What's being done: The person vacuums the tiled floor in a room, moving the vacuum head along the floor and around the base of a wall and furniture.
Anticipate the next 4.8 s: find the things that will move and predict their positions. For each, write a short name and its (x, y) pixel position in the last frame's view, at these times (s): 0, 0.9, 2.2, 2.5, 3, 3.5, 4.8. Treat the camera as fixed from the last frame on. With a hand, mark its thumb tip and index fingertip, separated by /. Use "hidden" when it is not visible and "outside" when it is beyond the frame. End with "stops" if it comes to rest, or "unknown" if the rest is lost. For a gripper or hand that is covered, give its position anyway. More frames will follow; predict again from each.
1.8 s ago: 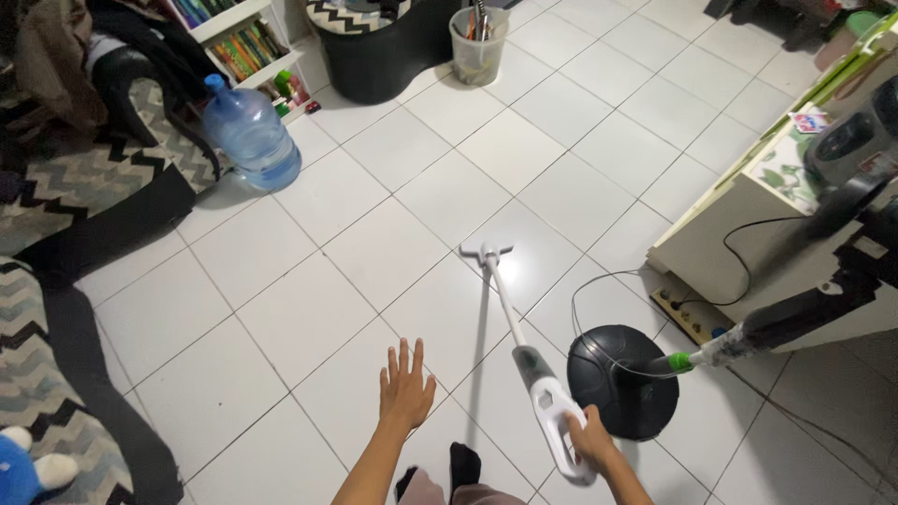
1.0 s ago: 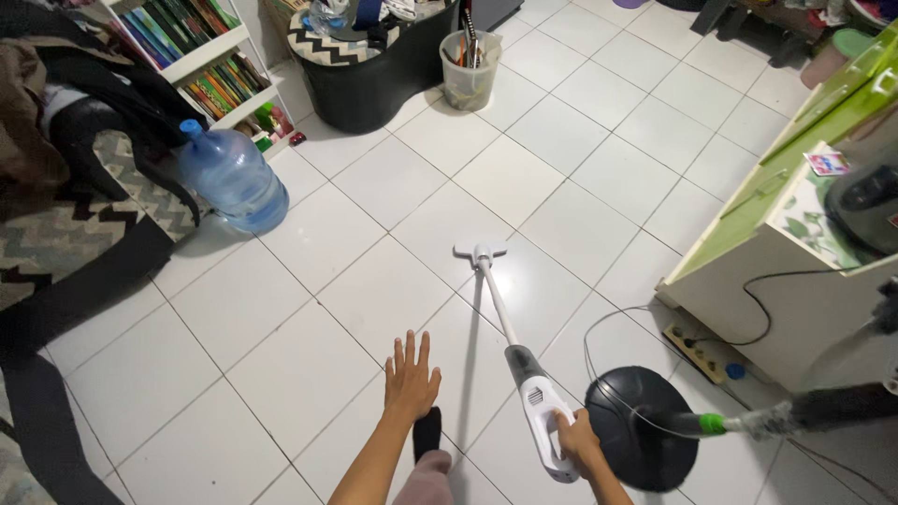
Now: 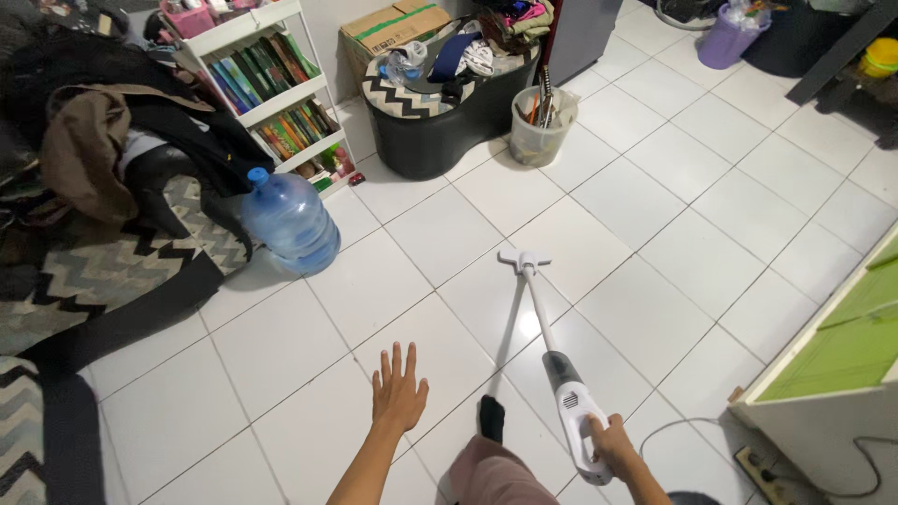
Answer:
white stick vacuum cleaner: (553, 353) (516, 172) (556, 114) (555, 137) (534, 156) (490, 134) (480, 161)
left hand: (423, 382)/(409, 345) (444, 166)/(437, 145) (475, 130)/(462, 114) (501, 143)/(488, 126) (497, 142)/(482, 126) (490, 164)/(466, 153) (479, 194)/(450, 183)
right hand: (587, 412)/(603, 419) (543, 205)/(556, 216) (592, 132)/(601, 141) (604, 156)/(610, 166) (592, 172)/(598, 180) (541, 139)/(547, 143) (535, 161)/(533, 167)

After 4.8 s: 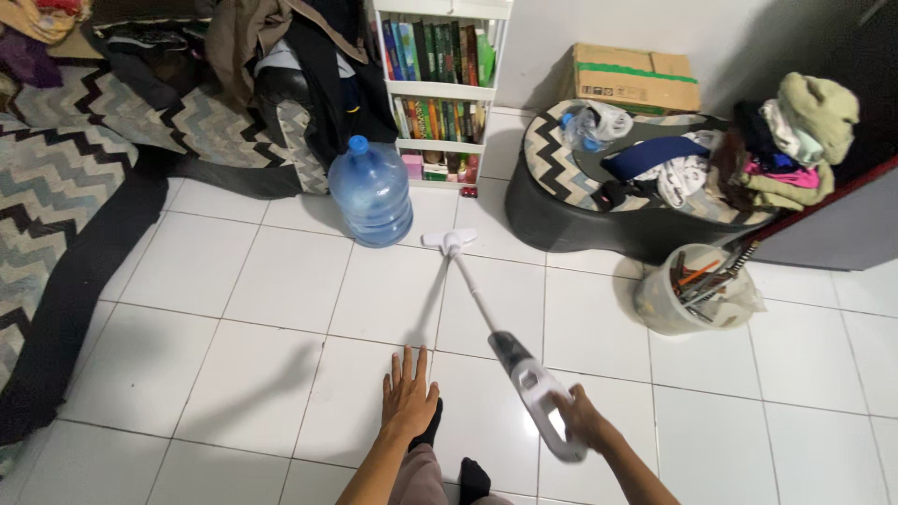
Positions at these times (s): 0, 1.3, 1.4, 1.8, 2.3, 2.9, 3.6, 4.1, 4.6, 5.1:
white stick vacuum cleaner: (498, 335) (451, 399) (452, 408) (400, 386) (298, 343) (238, 287) (153, 224) (88, 198) (59, 183) (94, 216)
left hand: (435, 385)/(421, 347) (400, 444)/(380, 403) (394, 442)/(375, 403) (351, 430)/(328, 394) (213, 427)/(184, 396) (108, 395)/(74, 372) (85, 294)/(51, 281) (28, 282)/outside outside (68, 277)/(23, 275)
right hand: (551, 391)/(552, 389) (533, 453)/(544, 446) (539, 464)/(550, 452) (483, 432)/(495, 431) (366, 373)/(386, 371) (300, 297)/(319, 294) (208, 218)/(229, 214) (141, 185)/(163, 179) (112, 162)/(130, 151) (159, 192)/(178, 192)

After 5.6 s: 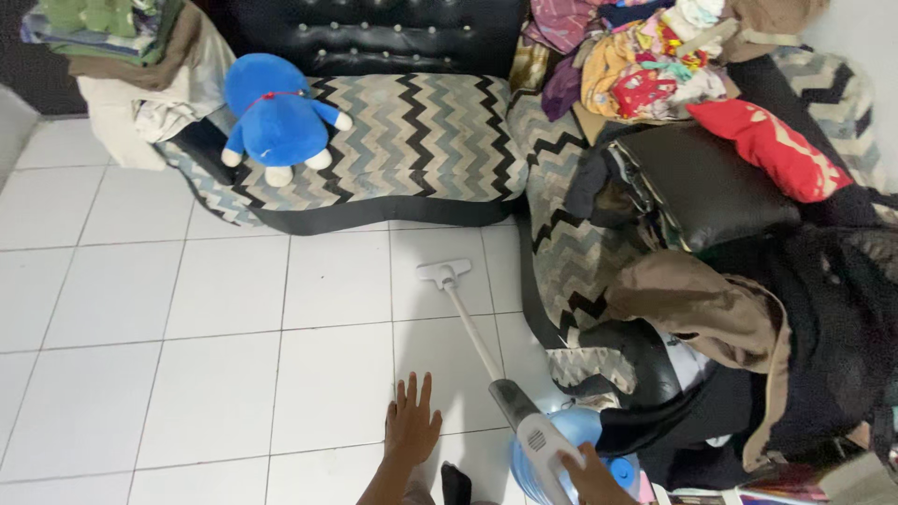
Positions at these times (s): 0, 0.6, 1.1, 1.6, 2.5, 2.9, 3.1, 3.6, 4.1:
white stick vacuum cleaner: (500, 383) (456, 300) (466, 325) (467, 371) (394, 295) (426, 338) (454, 380) (439, 372) (363, 314)
left hand: (437, 414)/(425, 375) (411, 407)/(394, 373) (412, 412)/(393, 378) (427, 418)/(409, 381) (359, 412)/(339, 384) (387, 426)/(366, 395) (406, 437)/(385, 403) (398, 435)/(376, 401) (347, 414)/(324, 387)
right hand: (557, 442)/(573, 442) (503, 346)/(514, 348) (526, 369)/(535, 369) (540, 422)/(552, 415) (447, 330)/(462, 330) (492, 374)/(507, 365) (537, 417)/(547, 411) (521, 406)/(531, 398) (425, 334)/(442, 331)

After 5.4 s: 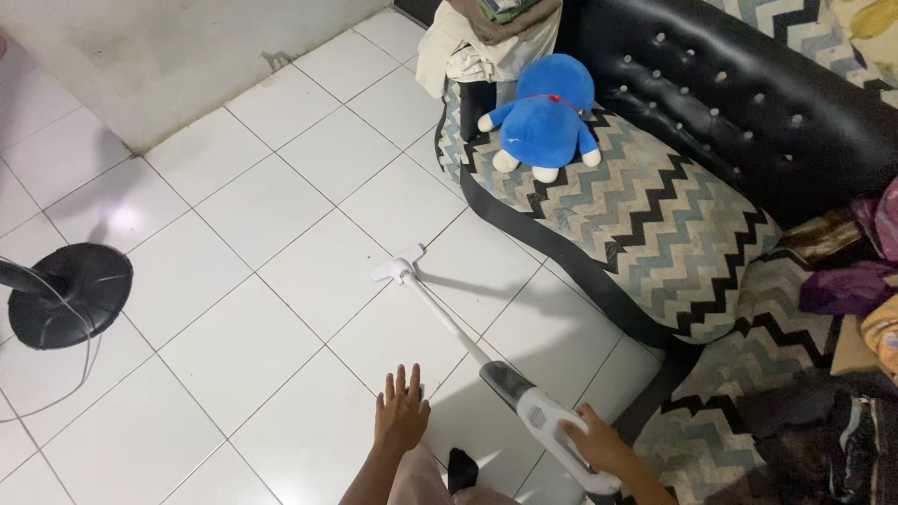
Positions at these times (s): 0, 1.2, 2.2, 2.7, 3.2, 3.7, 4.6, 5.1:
white stick vacuum cleaner: (488, 366) (498, 423) (439, 454) (436, 421) (441, 338) (424, 256) (366, 170) (371, 151)
left hand: (427, 404)/(414, 366) (355, 459)/(357, 413) (349, 478)/(346, 430) (326, 474)/(311, 428) (359, 367)/(339, 327) (360, 276)/(338, 241) (280, 174)/(256, 148) (272, 158)/(244, 137)
right hand: (563, 421)/(573, 420) outside outside (478, 494)/(506, 489) (488, 388)/(504, 389) (468, 291)/(487, 291) (406, 199)/(425, 201) (413, 169)/(433, 169)

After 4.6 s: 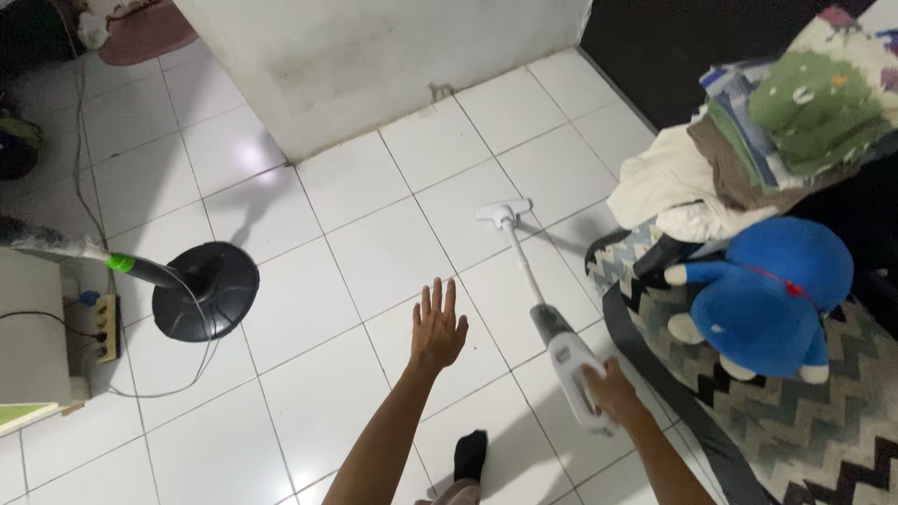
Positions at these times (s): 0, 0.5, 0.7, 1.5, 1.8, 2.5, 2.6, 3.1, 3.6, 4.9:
white stick vacuum cleaner: (542, 307) (548, 277) (549, 235) (553, 187) (538, 174) (470, 103) (464, 95) (472, 66) (435, 52) (445, 56)
left hand: (464, 318)/(448, 281) (457, 288)/(435, 257) (466, 272)/(439, 247) (511, 229)/(482, 211) (509, 203)/(482, 186) (437, 138)/(410, 126) (432, 128)/(406, 118) (449, 94)/(421, 96) (437, 75)/(409, 79) (482, 64)/(468, 86)
right hand: (583, 367)/(600, 367) (597, 323)/(615, 322) (603, 271)/(618, 264) (622, 208)/(625, 208) (608, 190)/(613, 192) (536, 97)/(543, 104) (534, 81)/(542, 93) (538, 32)/(543, 41) (491, 11)/(493, 17) outside/(468, 4)

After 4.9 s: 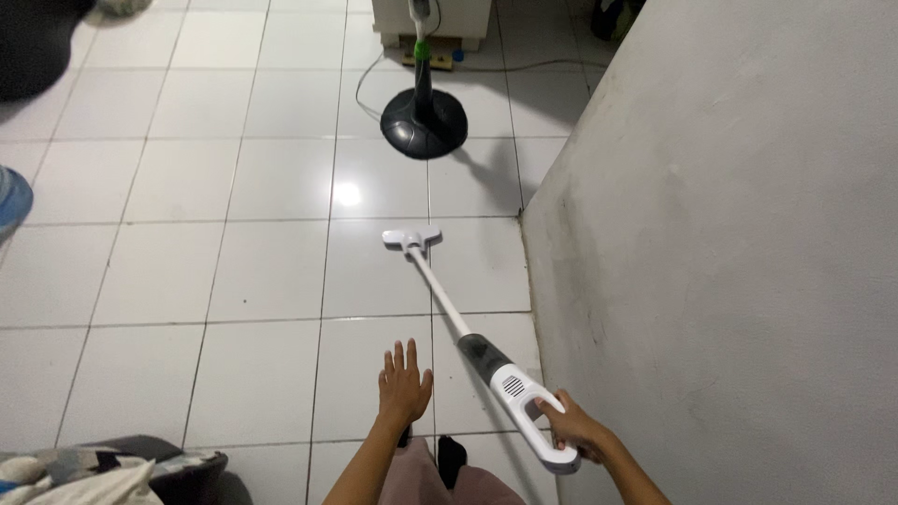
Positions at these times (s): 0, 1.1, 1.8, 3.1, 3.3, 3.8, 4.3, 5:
white stick vacuum cleaner: (469, 337) (428, 343) (416, 339) (398, 315) (386, 308) (347, 268) (334, 191) (248, 94)
left hand: (428, 373)/(408, 342) (372, 285)/(376, 302) (381, 285)/(386, 298) (373, 399)/(330, 377) (342, 389)/(298, 366) (273, 359)/(228, 335) (264, 246)/(226, 218) (274, 136)/(265, 141)
right hand: (538, 400)/(546, 409) (582, 437)/(598, 409) (560, 414)/(573, 426) (468, 359)/(473, 389) (452, 353)/(460, 384) (398, 298)/(409, 323) (387, 218)/(390, 246) (276, 126)/(283, 142)

